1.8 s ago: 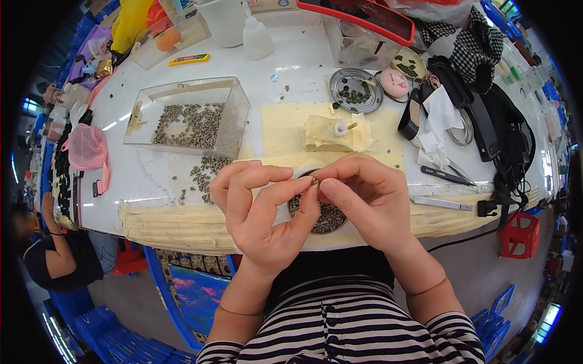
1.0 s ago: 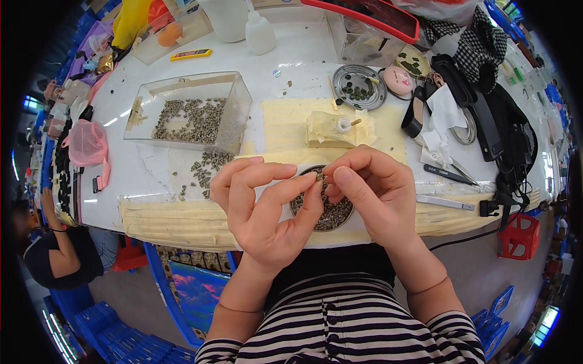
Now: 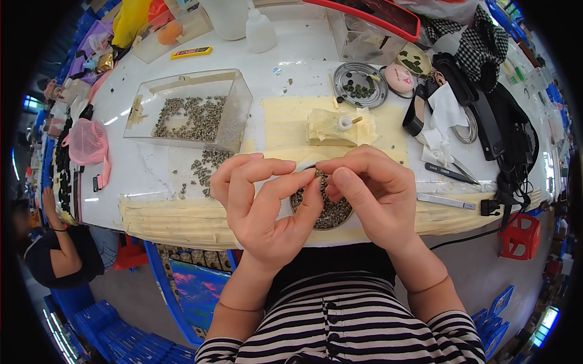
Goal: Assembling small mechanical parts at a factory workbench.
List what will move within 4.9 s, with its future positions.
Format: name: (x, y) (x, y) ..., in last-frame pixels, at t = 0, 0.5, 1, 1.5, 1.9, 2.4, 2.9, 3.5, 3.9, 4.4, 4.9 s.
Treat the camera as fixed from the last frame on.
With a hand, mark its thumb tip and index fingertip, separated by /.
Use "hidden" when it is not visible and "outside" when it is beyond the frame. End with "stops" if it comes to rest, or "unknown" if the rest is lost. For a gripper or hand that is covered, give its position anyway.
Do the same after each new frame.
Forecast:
tiny metal part: (318, 173) (317, 174) (317, 175) (318, 173) (316, 172) (321, 175) (326, 174) (329, 180) stops
left hand: (306, 181)/(307, 176) (307, 180)/(305, 175) (305, 181)/(306, 177) (306, 180)/(307, 176) (304, 180)/(305, 175) (311, 181)/(311, 175) (310, 185)/(316, 176) (318, 191)/(320, 177) (316, 196)/(321, 181) stops
right hand: (335, 176)/(323, 168) (333, 184)/(324, 173) (330, 177)/(320, 170) (337, 177)/(325, 169) (333, 181)/(323, 165) (327, 180)/(325, 168) (329, 176)/(332, 171) (332, 177)/(333, 175) (330, 177)/(327, 178) (329, 181)/(331, 178) (334, 179)/(333, 179)

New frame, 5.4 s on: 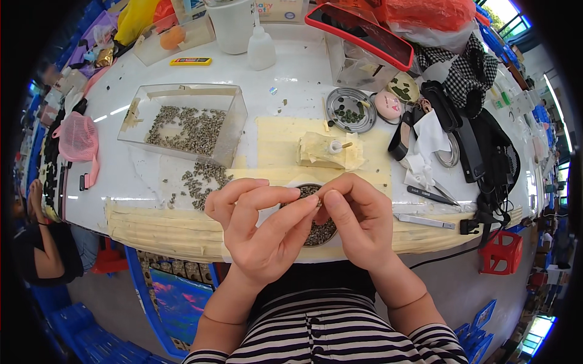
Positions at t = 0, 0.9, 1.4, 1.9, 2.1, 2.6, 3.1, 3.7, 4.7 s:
tiny metal part: (320, 200) (311, 196) (310, 193) (311, 193) (310, 192) (311, 192) stops
brass-handled needle applicator: (345, 146) (345, 146) (345, 146) (345, 146) (345, 146) (347, 148) (351, 183) stops
left hand: (305, 213)/(309, 198) (302, 202)/(300, 194) (301, 202)/(300, 193) (298, 200)/(298, 194) (297, 200)/(300, 194) (303, 202)/(301, 193) (305, 202)/(304, 192) stops
right hand: (324, 196)/(319, 201) (319, 198)/(314, 187) (327, 201)/(320, 189) (326, 199)/(320, 185) (358, 173)/(360, 157) (355, 151)/(363, 143) (350, 178)/(359, 173) (346, 178)/(357, 174) (344, 177)/(356, 173)

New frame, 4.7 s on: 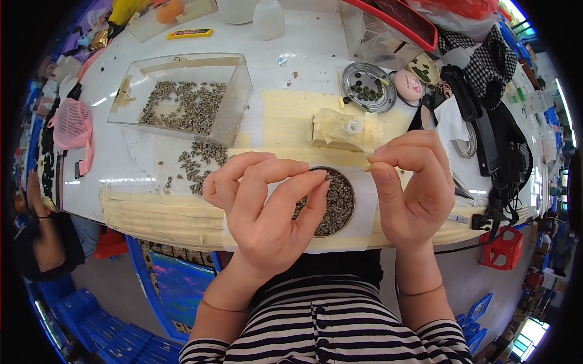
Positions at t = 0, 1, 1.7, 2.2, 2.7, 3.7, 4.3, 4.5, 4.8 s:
tiny metal part: (328, 177) (327, 176) (331, 194) (328, 185) (333, 193) (332, 189) (335, 194) stops
brass-handled needle applicator: (367, 168) (402, 138) (365, 131) stops
left hand: (316, 187)/(317, 176) (315, 185)/(316, 178) (324, 200)/(324, 190) (317, 191)/(320, 183) (323, 199)/(323, 190) (324, 195)/(326, 188) (325, 201)/(326, 192) (324, 201)/(326, 192) (320, 200)/(322, 197)
right hand: (362, 163)/(377, 159) (400, 134)/(410, 137) (329, 201)/(335, 192) (333, 187)/(351, 183) (334, 191)/(346, 190) (334, 189)/(345, 187) (334, 192)/(344, 190) stops

